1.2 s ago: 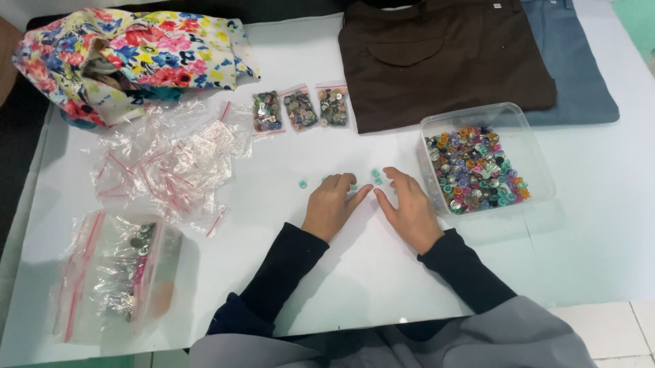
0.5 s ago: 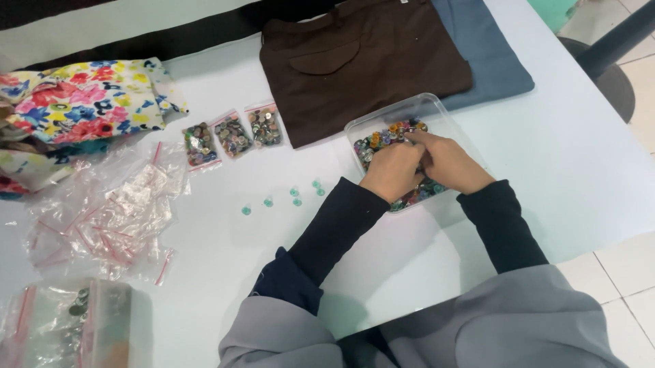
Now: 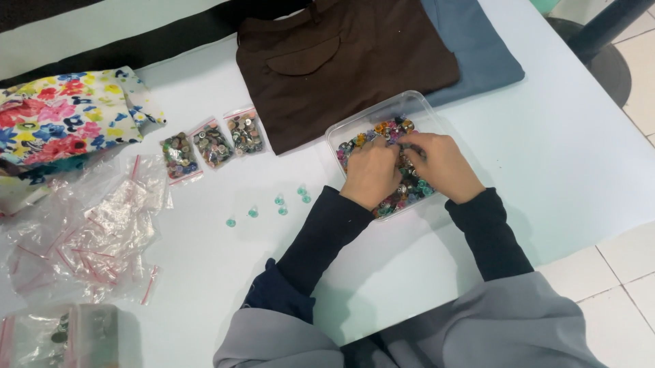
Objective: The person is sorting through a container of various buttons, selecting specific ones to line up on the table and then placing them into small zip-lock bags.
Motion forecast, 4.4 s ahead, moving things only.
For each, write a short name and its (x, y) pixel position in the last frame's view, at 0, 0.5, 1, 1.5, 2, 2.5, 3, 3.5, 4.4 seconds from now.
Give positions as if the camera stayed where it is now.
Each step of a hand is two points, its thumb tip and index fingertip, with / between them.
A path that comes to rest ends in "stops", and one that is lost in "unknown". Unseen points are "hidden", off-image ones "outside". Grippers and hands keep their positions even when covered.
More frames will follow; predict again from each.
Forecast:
translucent teal button: hidden hidden (334, 178) (233, 223) (239, 229) stops
translucent teal button: hidden hidden (424, 131) (268, 226) hidden hidden hidden (266, 215) (266, 215)
left hand: (391, 167)/(390, 161) (403, 167)/(398, 160) (334, 182)/(331, 174) (225, 227)/(221, 222) (228, 240)/(232, 227) (231, 240)/(231, 218) (232, 235)/(231, 219) (229, 234)/(211, 210) (391, 183)/(388, 164)
right hand: (406, 151)/(399, 142) (409, 144)/(405, 136) (425, 132)/(420, 124) (267, 232)/(259, 227) (262, 228)/(249, 222) (268, 223)/(246, 215) (268, 224)/(251, 217) (274, 216)/(255, 205) (413, 195)/(404, 140)

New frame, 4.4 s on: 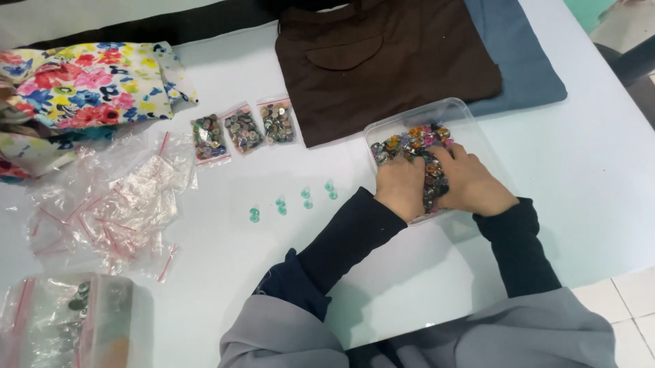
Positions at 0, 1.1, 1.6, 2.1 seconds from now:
left hand: (411, 193)/(411, 173) (407, 179)/(414, 153) (400, 197)/(402, 195) (418, 168)/(420, 162)
right hand: (434, 208)/(430, 151) (440, 165)/(430, 144) (421, 176)/(417, 164) (426, 168)/(420, 162)

